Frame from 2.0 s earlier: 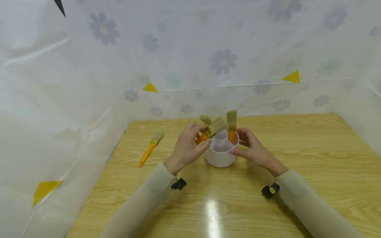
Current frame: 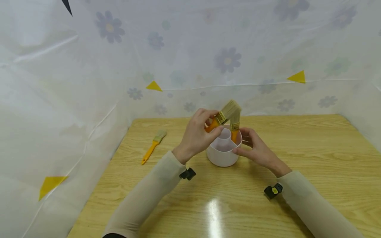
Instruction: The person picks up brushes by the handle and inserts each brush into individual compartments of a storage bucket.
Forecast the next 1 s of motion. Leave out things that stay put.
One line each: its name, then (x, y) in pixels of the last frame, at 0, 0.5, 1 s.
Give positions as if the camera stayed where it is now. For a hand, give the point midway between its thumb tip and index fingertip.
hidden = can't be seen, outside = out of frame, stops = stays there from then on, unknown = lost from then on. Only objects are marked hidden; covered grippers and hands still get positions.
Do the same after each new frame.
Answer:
wide paintbrush with orange handle: (220, 118) (224, 115) (226, 113)
left hand: (223, 121) (226, 118) (228, 115)

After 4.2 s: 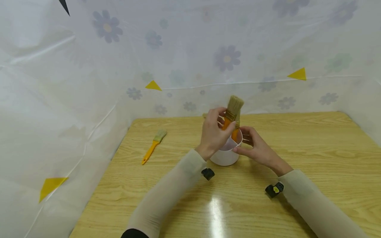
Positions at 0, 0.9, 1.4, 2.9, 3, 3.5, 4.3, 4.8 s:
wide paintbrush with orange handle: (230, 116) (229, 121) (228, 123) (229, 128) stops
left hand: (233, 116) (232, 121) (231, 121) (231, 127) (231, 127) (231, 127) (230, 127) (228, 128)

